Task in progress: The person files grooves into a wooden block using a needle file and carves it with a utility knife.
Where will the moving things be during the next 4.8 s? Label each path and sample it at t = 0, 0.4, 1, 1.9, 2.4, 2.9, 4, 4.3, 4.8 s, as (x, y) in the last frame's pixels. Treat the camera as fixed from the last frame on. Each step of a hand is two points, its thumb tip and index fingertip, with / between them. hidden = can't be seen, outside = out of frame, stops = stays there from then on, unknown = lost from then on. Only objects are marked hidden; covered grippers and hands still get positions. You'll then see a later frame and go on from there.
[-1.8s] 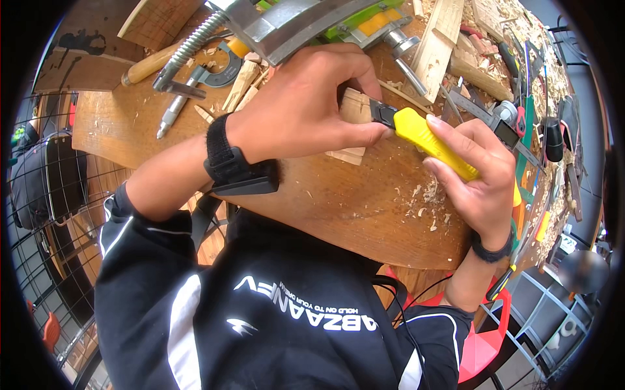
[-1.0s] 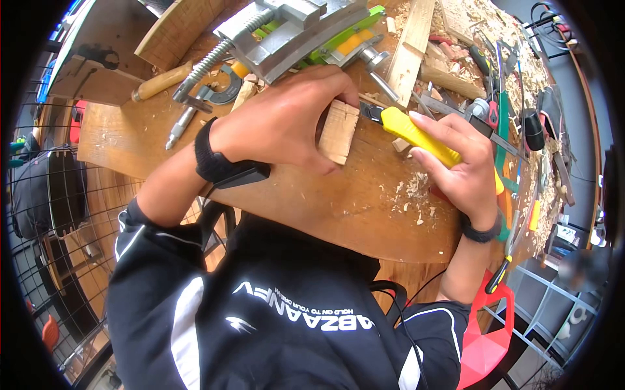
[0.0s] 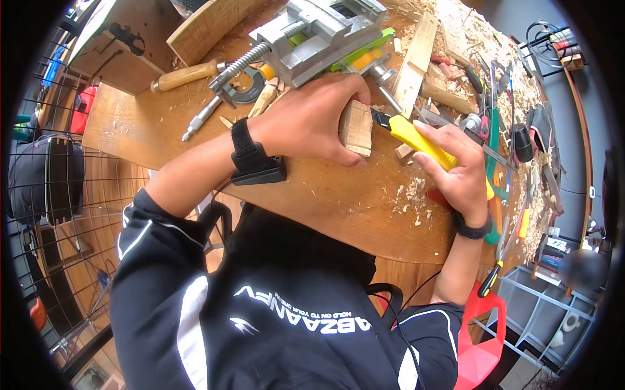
left hand: (356, 155)/(363, 100) (353, 151)/(368, 106) (349, 151)/(371, 106) (357, 152)/(376, 100) stops
right hand: (418, 156)/(419, 122) (413, 164)/(412, 128) (409, 165)/(406, 131) (411, 164)/(411, 131) (416, 156)/(411, 134) (417, 159)/(412, 121) (424, 156)/(414, 124) stops

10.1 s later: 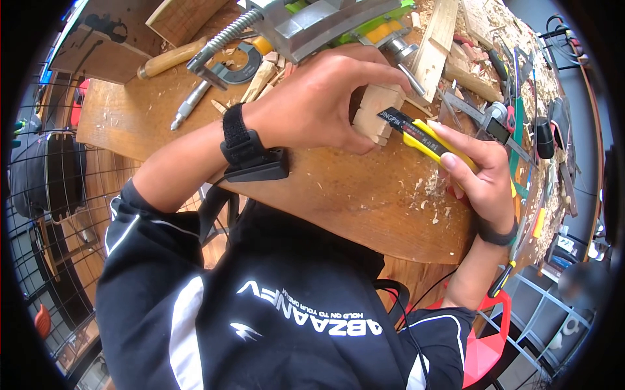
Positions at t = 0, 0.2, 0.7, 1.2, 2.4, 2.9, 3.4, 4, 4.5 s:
small wooden block: (377, 114) (377, 114) (376, 113) (377, 113) (380, 115) (368, 122) (348, 115) (342, 111) (340, 110)
yellow utility knife: (432, 143) (434, 145) (431, 145) (432, 145) (447, 133) (457, 129) (462, 113) (469, 116) (467, 120)
right hand: (445, 158)/(431, 126) (448, 161)/(434, 128) (445, 160)/(430, 128) (445, 160)/(431, 128) (459, 152)/(448, 116) (468, 144)/(461, 105) (477, 135)/(470, 97) stops

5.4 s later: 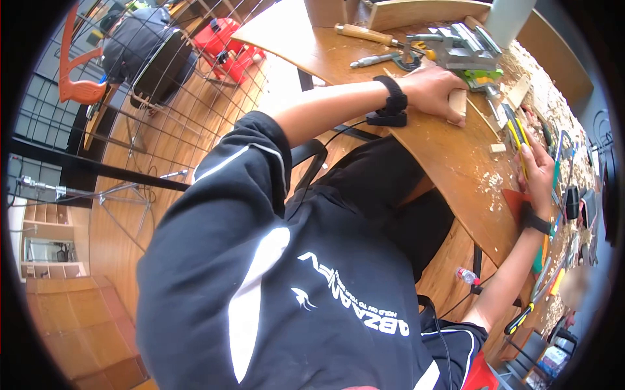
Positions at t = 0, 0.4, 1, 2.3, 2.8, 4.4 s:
small wooden block: (458, 103) (462, 109) (482, 120) (472, 99) (478, 110) (480, 119)
yellow utility knife: (518, 135) (516, 130) (521, 138) (529, 123) (518, 127) (508, 143)
left hand: (461, 126)/(462, 89) (463, 132)/(467, 95) (479, 134)/(496, 105) (461, 111)/(470, 89) (474, 127)/(493, 97) (475, 133)/(495, 112)
right hand: (524, 146)/(522, 128) (524, 148)/(523, 131) (524, 148)/(524, 131) (536, 130)/(537, 116) (523, 136)/(523, 120) (516, 151)/(510, 135)

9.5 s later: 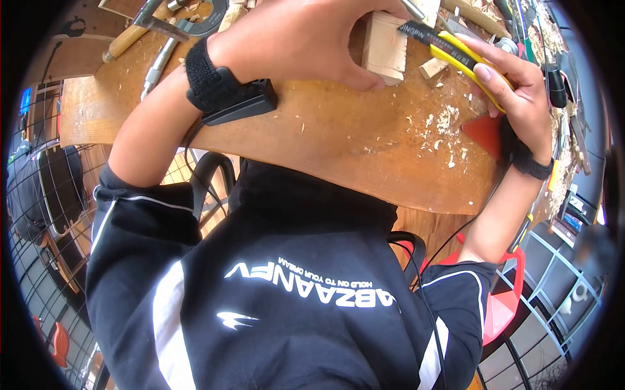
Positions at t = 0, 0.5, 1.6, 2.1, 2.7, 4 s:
small wooden block: (386, 48) (386, 46) (385, 47) (385, 50) (376, 50) (372, 42)

